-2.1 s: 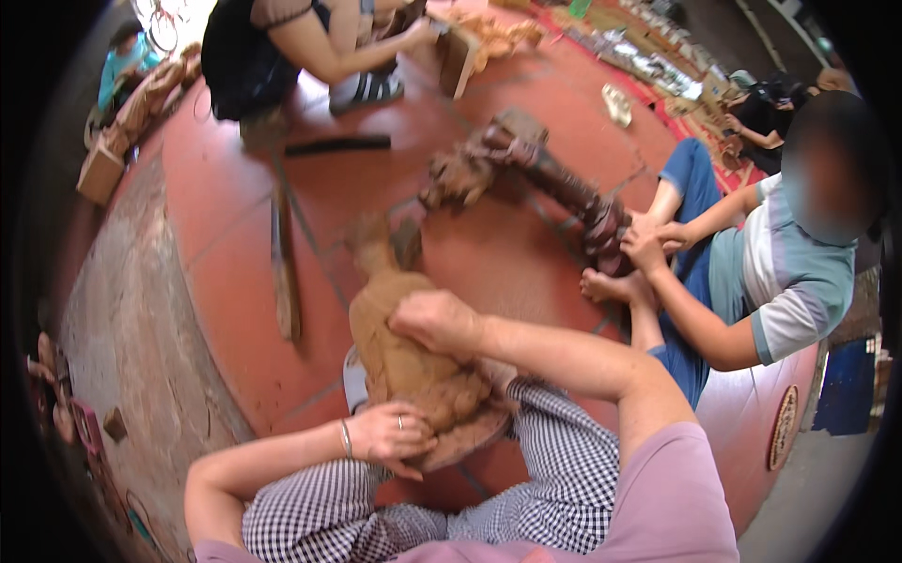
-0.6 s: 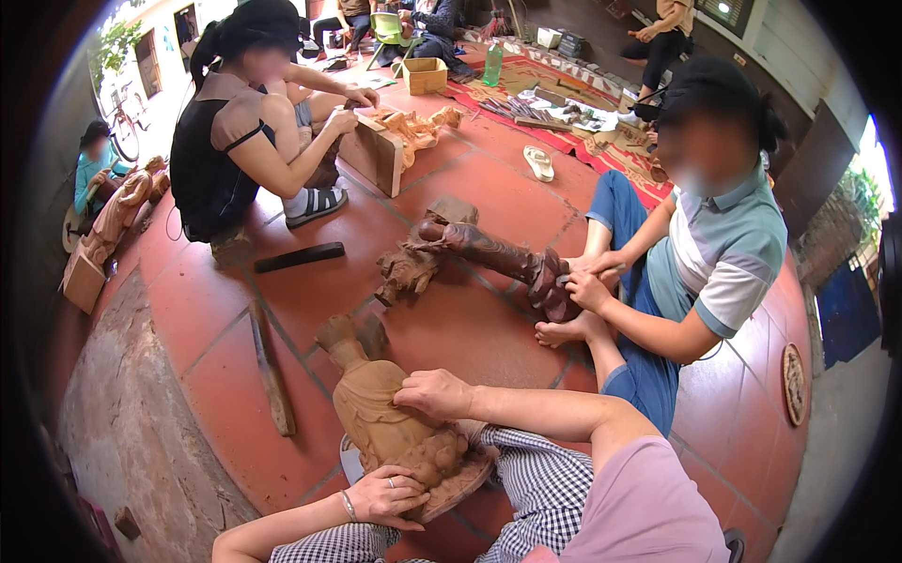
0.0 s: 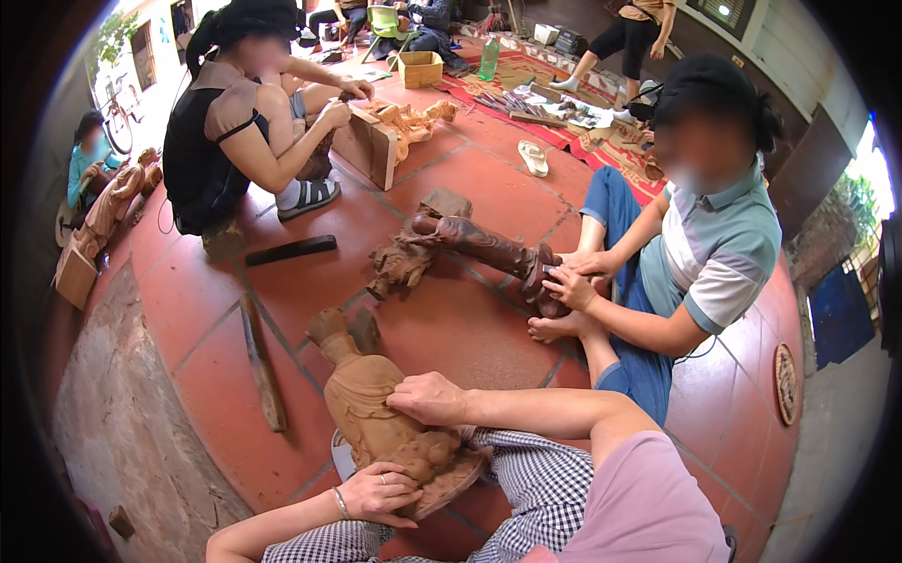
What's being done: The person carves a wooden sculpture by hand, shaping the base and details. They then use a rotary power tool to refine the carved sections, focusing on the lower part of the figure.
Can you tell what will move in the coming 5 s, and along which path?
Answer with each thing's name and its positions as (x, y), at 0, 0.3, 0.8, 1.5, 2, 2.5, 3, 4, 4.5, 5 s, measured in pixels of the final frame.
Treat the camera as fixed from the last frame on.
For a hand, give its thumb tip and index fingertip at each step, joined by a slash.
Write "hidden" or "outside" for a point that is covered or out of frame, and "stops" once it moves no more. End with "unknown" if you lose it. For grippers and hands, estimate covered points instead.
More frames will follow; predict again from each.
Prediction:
small brown piece of sandpaper: (389, 401) (392, 401) (388, 410) (405, 397) (406, 391) (406, 390) (401, 394) (406, 393) (410, 392) (399, 402)
left hand: (416, 521)/(422, 494) (418, 521)/(422, 493) (420, 521)/(424, 494) (432, 520)/(454, 491) stops
right hand: (401, 409)/(394, 404) (406, 408)/(394, 403) (407, 414)/(392, 411) (421, 406)/(402, 399) (422, 400)/(401, 398) (426, 402)/(401, 397) (426, 406)/(401, 401) (426, 404)/(400, 399) (430, 402)/(404, 398) (416, 413)/(390, 406)

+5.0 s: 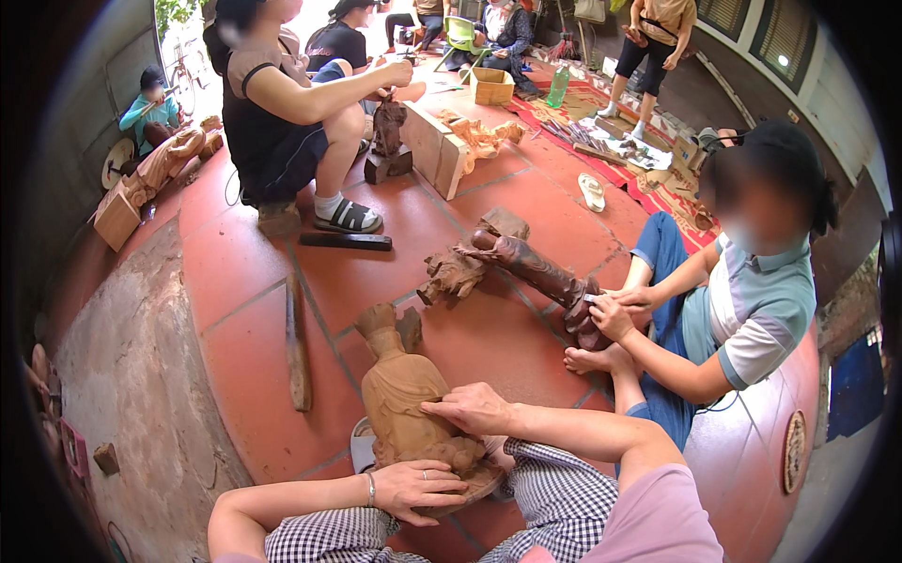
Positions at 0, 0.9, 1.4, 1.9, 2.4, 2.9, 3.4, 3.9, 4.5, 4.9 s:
small brown piece of sandpaper: (431, 404) (428, 400) (427, 396) (420, 398) (415, 399) (421, 401) (418, 400) (406, 398) (435, 393) (428, 392)
right hand: (445, 417)/(422, 406) (441, 414)/(421, 404) (440, 413)/(422, 401) (432, 411)/(414, 404) (429, 413)/(409, 405) (438, 417)/(417, 406) (434, 415)/(414, 405) (421, 411)/(400, 403) (451, 410)/(431, 400) (444, 408)/(423, 399)

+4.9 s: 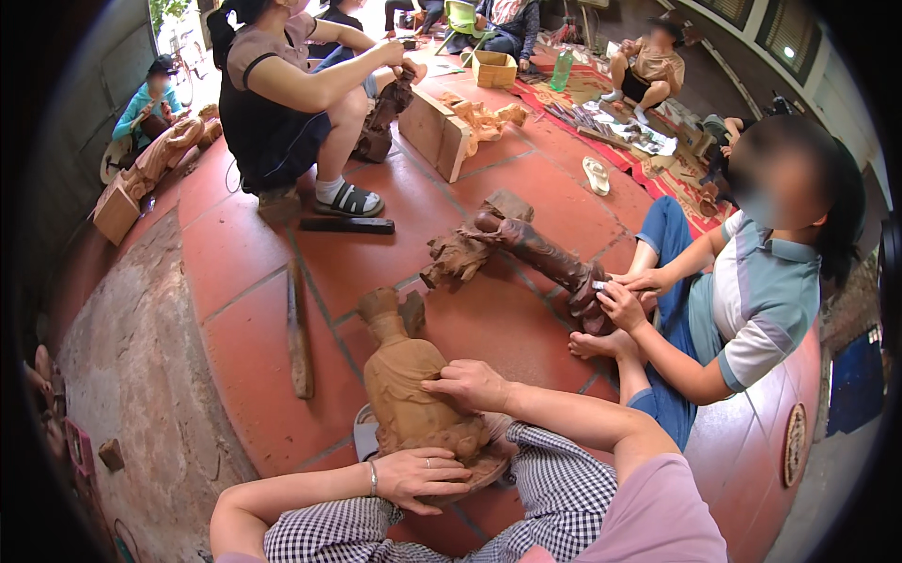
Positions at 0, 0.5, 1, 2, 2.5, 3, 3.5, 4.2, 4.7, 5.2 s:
small brown piece of sandpaper: (431, 379) (438, 375) (439, 380) (439, 381) (421, 378) (412, 374) (413, 374) (415, 381) (410, 379) (391, 362)
right hand: (448, 395)/(427, 386) (461, 392)/(432, 381) (454, 393)/(434, 388) (457, 394)/(434, 387) (440, 392)/(414, 380) (427, 390)/(406, 376) (429, 390)/(411, 377) (430, 397)/(412, 380) (419, 394)/(412, 387) (406, 377)/(400, 369)

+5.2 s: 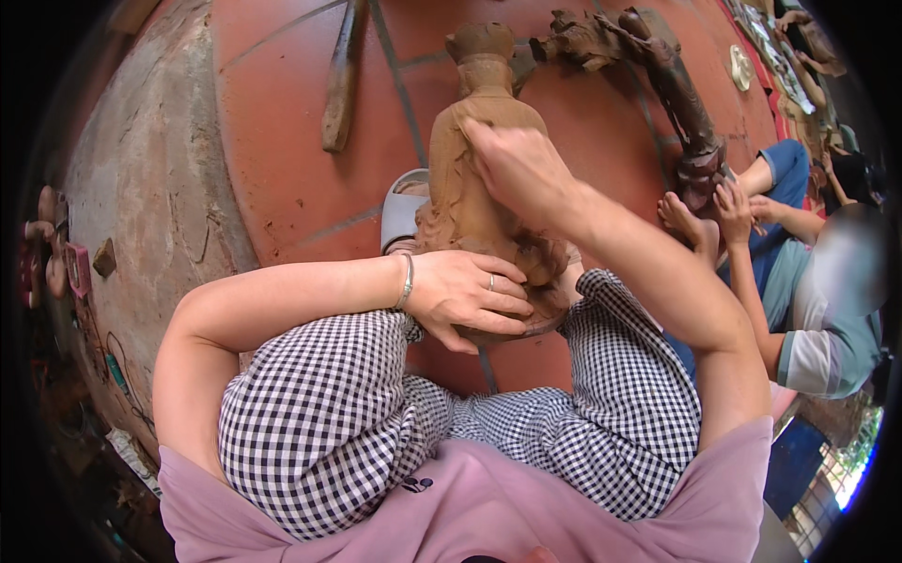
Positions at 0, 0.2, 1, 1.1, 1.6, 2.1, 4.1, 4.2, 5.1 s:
small brown piece of sandpaper: (472, 124) (482, 126) (467, 116) (493, 144) (553, 193) (547, 214) (510, 232) (511, 229) (497, 155)
left hand: (474, 348)/(526, 330) (473, 348)/(526, 328) (475, 352)/(527, 329) (476, 351)/(527, 329) (508, 263)/(522, 235) (527, 223)/(528, 200) (508, 207)/(508, 215) (507, 207)/(506, 215) (510, 286)/(526, 260)
right hand: (486, 150)/(481, 137) (497, 156)/(489, 138) (480, 144)/(469, 123) (505, 169)/(495, 153) (563, 199)/(549, 184) (557, 210)/(543, 194) (521, 247)/(533, 205) (517, 252)/(529, 208) (496, 166)/(517, 160)

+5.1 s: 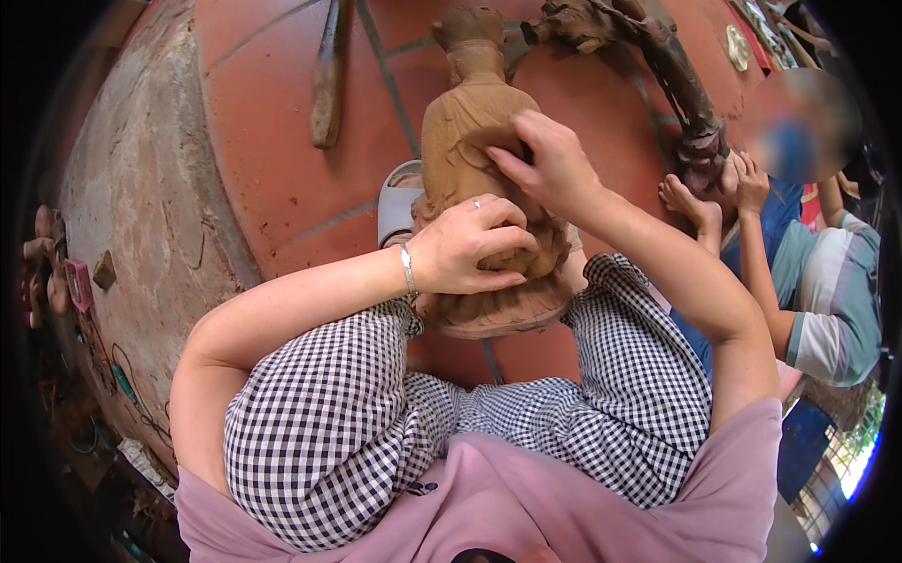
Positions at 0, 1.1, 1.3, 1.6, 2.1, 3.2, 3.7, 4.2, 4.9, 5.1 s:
small brown piece of sandpaper: (495, 141) (533, 140) (515, 139) (495, 137) (498, 143) (454, 119) (466, 134) (476, 138) (478, 140) (452, 110)
left hand: (514, 276)/(530, 249) (518, 275)/(534, 247) (514, 272)/(532, 245) (509, 273)/(525, 244) (501, 267)/(518, 243) (492, 253)/(514, 243) (490, 253)/(514, 242) (493, 255)/(519, 244) stops
right hand: (495, 152)/(516, 146) (531, 153)/(536, 143) (516, 149)/(528, 143) (497, 151)/(512, 142) (491, 158)/(507, 146) (455, 139)/(469, 124) (474, 148)/(488, 136) (485, 152)/(499, 143) (480, 149)/(490, 136) (457, 129)/(470, 119)

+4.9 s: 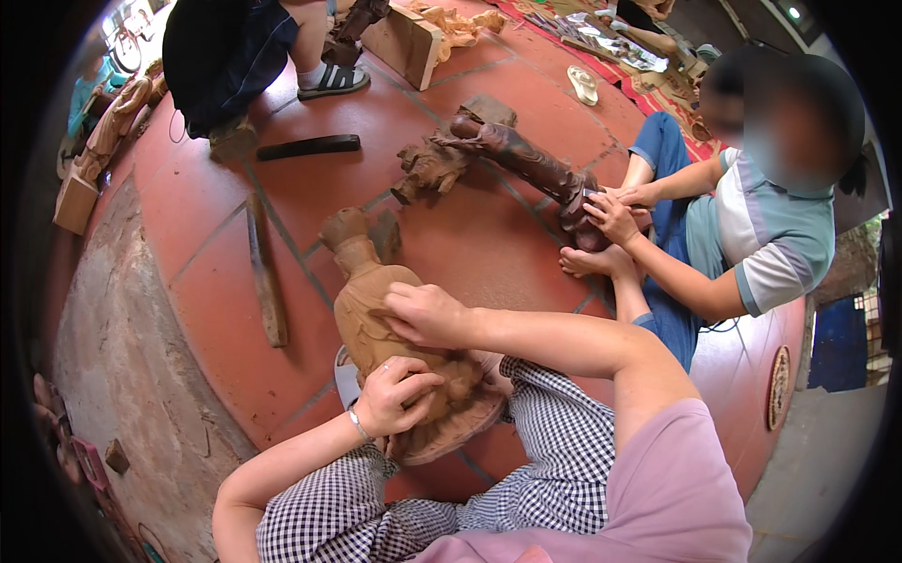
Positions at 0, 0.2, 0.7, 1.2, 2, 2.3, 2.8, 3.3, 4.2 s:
small brown piece of sandpaper: (382, 314) (355, 298) (350, 295) (359, 300) (388, 301) (416, 308) (401, 308) (436, 295) (421, 311)
right hand: (386, 320)/(389, 308) (364, 311)/(370, 300) (357, 305)/(363, 295) (368, 307)/(366, 297) (398, 310)/(407, 298) (417, 313)/(422, 303) (401, 315)/(407, 305) (434, 299)/(436, 291) (421, 322)/(423, 311)

